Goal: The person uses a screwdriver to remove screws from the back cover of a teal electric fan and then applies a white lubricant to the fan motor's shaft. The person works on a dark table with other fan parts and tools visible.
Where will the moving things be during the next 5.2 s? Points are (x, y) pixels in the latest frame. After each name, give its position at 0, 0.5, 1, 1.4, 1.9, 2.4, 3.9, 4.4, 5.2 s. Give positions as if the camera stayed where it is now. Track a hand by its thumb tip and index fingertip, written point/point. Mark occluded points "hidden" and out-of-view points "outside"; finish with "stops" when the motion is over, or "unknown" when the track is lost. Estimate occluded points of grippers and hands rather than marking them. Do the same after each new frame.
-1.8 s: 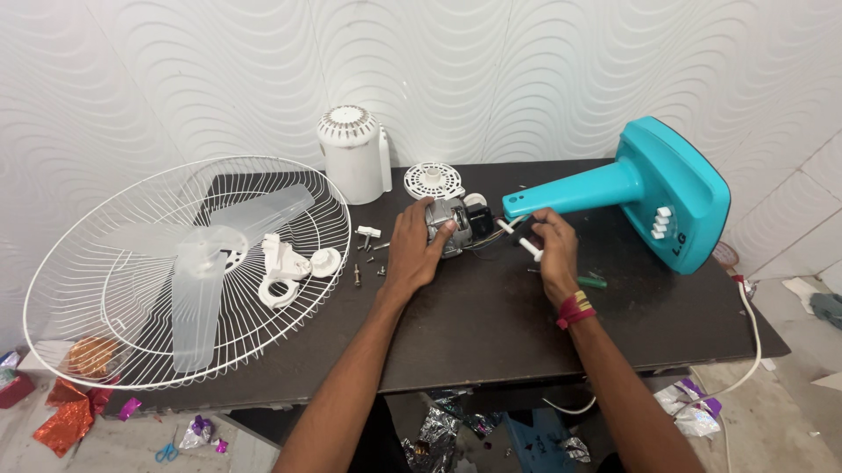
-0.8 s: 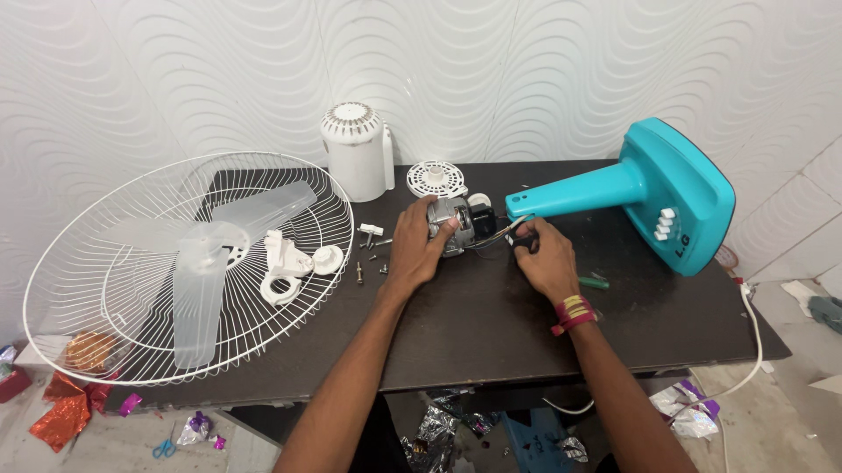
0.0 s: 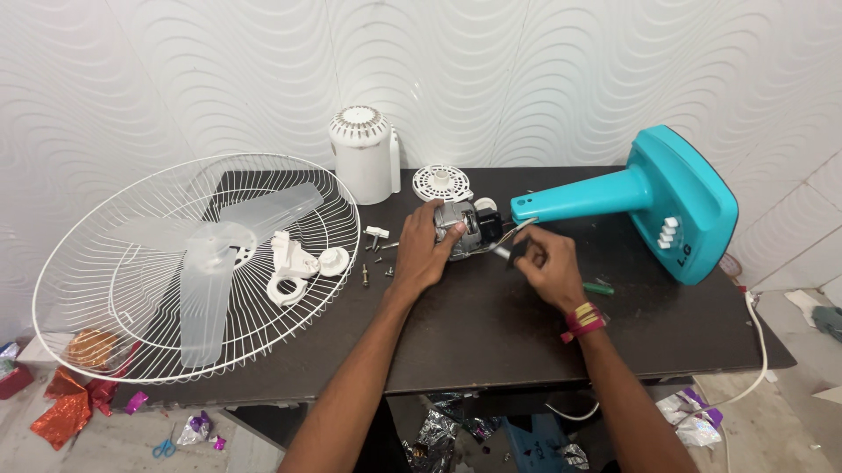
grey metal fan motor: (459, 229) (459, 229) (458, 228) (458, 228) (460, 227) (460, 231) (461, 234) (460, 236) (460, 247)
black gearbox with white knob: (516, 252) (513, 250) (506, 246) (503, 245) (503, 239) (497, 237) (495, 235) (494, 239) (493, 243)
left hand: (462, 225)/(439, 202) (463, 225)/(439, 202) (463, 225)/(440, 201) (463, 225)/(440, 202) (465, 226)/(441, 201) (469, 231)/(445, 202) (476, 237)/(449, 206) (484, 245)/(465, 211) (484, 238)/(458, 219)
right hand: (520, 258)/(518, 250) (518, 247)/(514, 244) (509, 245)/(512, 235) (503, 246)/(506, 237) (503, 241)/(511, 232) (498, 238)/(507, 225) (497, 240)/(510, 225) (497, 249)/(507, 232) (498, 246)/(506, 234)

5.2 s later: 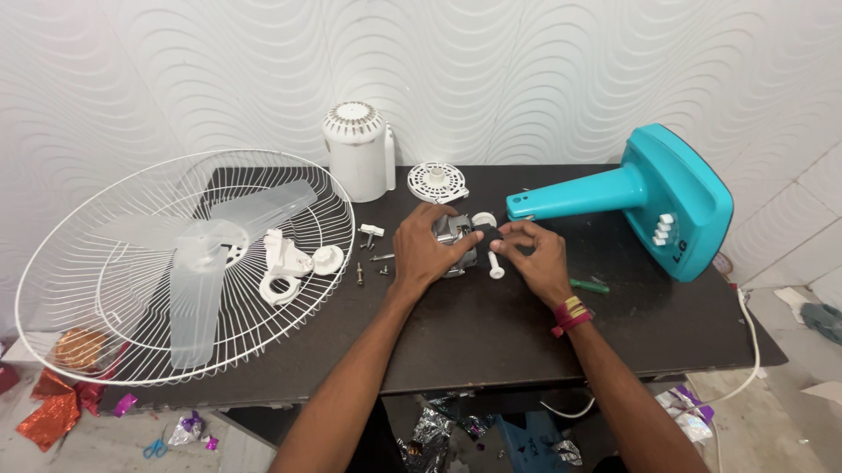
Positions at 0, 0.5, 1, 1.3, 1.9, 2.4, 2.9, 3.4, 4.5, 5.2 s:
grey metal fan motor: (455, 244) (455, 243) (455, 242) (455, 242) (458, 242) (458, 243) (475, 252) (486, 260) (484, 256) (487, 251)
black gearbox with white knob: (488, 240) (488, 239) (490, 238) (490, 238) (492, 242) (493, 243) (505, 261) (518, 269) (516, 274) (517, 263)
left hand: (479, 235)/(453, 216) (478, 231)/(456, 216) (477, 236)/(455, 215) (477, 234)/(459, 214) (482, 240)/(461, 221) (482, 241)/(461, 219) (494, 263)/(481, 234) (508, 276)/(496, 244) (502, 269)/(492, 237) (512, 265)/(496, 233)
right hand: (493, 243)/(501, 231) (500, 249)/(501, 230) (494, 257)/(502, 229) (495, 255)/(501, 227) (517, 260)/(500, 232) (515, 256)/(504, 233) (539, 250)/(522, 243) (532, 247)/(525, 239) (491, 217)/(488, 210) (393, 264)/(386, 252)

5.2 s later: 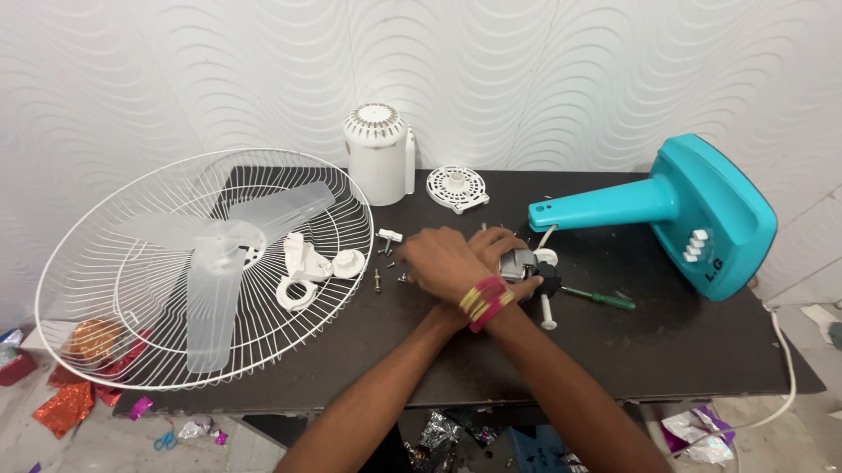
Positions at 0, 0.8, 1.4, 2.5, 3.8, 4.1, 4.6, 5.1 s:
grey metal fan motor: (514, 267) (513, 269) (514, 268) (460, 229) (467, 242) (470, 246) stops
black gearbox with white knob: (546, 281) (546, 282) (547, 283) (500, 222) (501, 226) (504, 231) stops
left hand: (540, 283)/(524, 249) (536, 284)/(523, 251) (537, 285)/(523, 250) (485, 222)/(457, 208) (486, 225)/(458, 216) (489, 227)/(462, 218) (492, 230)/(463, 219) (494, 233)/(467, 220)
right hand: (415, 275)/(408, 263) (403, 270)/(403, 270) (404, 277)/(409, 263) (566, 203)/(575, 198) (506, 247)/(512, 243) (511, 247)/(513, 242) (509, 255)/(521, 235) (511, 258)/(520, 240)

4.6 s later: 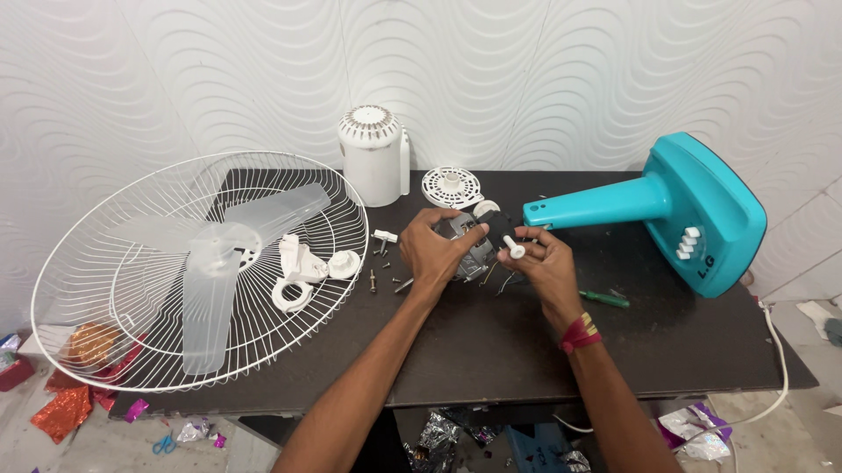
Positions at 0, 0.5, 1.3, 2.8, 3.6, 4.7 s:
black gearbox with white knob: (500, 231) (501, 231) (497, 232) (499, 237) (510, 249) (510, 248)
green-handled screwdriver: (595, 297) (595, 297) (595, 297) (543, 291) (533, 292) (534, 292)
left hand: (485, 229)/(457, 218) (487, 232)/(461, 219) (486, 231)/(457, 219) (489, 235)/(467, 221) (501, 242)/(482, 224) (500, 243)/(477, 225)
right hand: (503, 253)/(515, 233) (505, 256)/(513, 238) (497, 249)/(505, 250) (546, 288)/(544, 279) (524, 291)/(533, 284) (522, 289)/(532, 288)

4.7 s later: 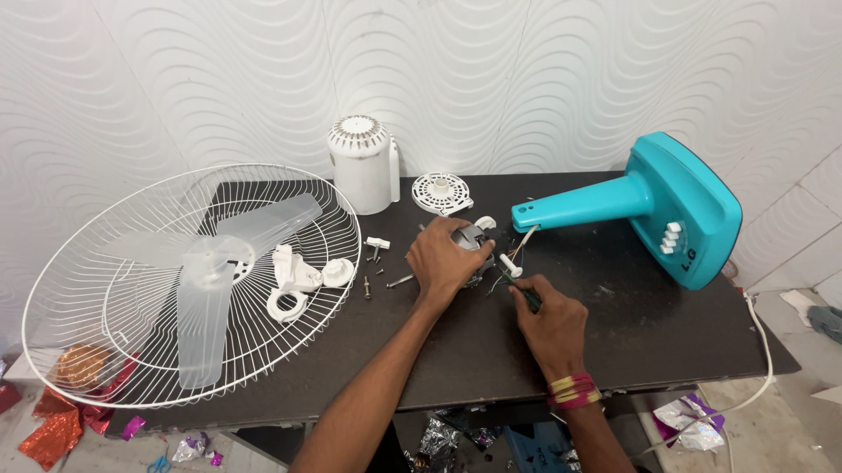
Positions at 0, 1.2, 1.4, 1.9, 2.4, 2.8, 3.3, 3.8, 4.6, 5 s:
green-handled screwdriver: (524, 290) (513, 287) (514, 288) (520, 288) (512, 284) (509, 285) (510, 287) (507, 290) (549, 260) (534, 257)
right hand: (512, 288)/(522, 286) (514, 281)/(519, 292) (515, 283)/(517, 297) (517, 288)/(526, 288) (513, 289)/(519, 291) (514, 285)/(510, 302) (515, 288)/(514, 297) (511, 290)/(518, 296) (524, 276)/(528, 240) (514, 257)/(519, 238)

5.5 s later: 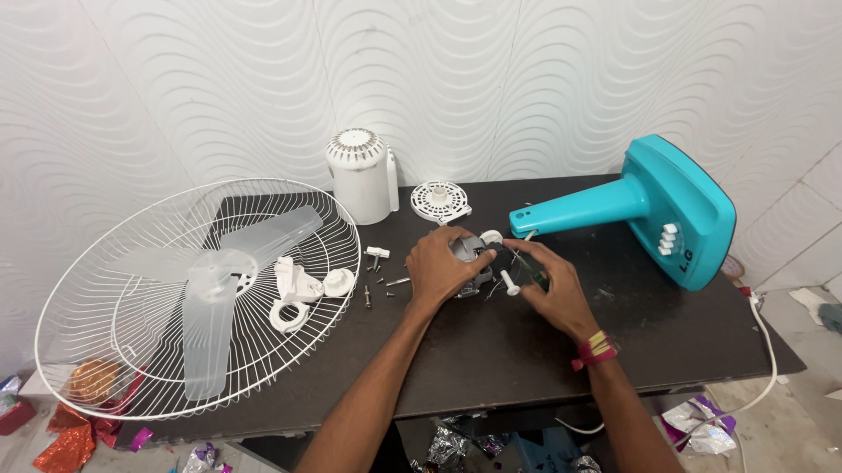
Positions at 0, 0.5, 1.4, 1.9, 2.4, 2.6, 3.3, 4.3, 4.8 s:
grey metal fan motor: (467, 261) (467, 267) (481, 272) (490, 253) stops
black gearbox with white knob: (501, 260) (502, 266) (507, 289) (520, 275) stops
green-handled screwdriver: (530, 268) (530, 274) (524, 274) (542, 264) (567, 261) (564, 260) (533, 289) (555, 263) (560, 256)
small metal screw: hidden hidden (408, 264) hidden hidden hidden (498, 277) hidden hidden
left hand: (493, 256)/(470, 241) (485, 242)/(475, 240) (477, 235)/(489, 234) (403, 237)/(405, 230) (406, 261)/(399, 258) (417, 245)/(415, 245) (498, 279)/(495, 270) (505, 276)/(488, 226) (506, 274)/(485, 230)
right hand: (523, 288)/(506, 242) (507, 302)/(511, 236) (498, 288)/(518, 275) (512, 274)/(534, 265) (553, 249)/(551, 253) (547, 251)/(550, 254) (506, 279)/(508, 269) (526, 262)/(528, 256) (521, 264)/(529, 258)

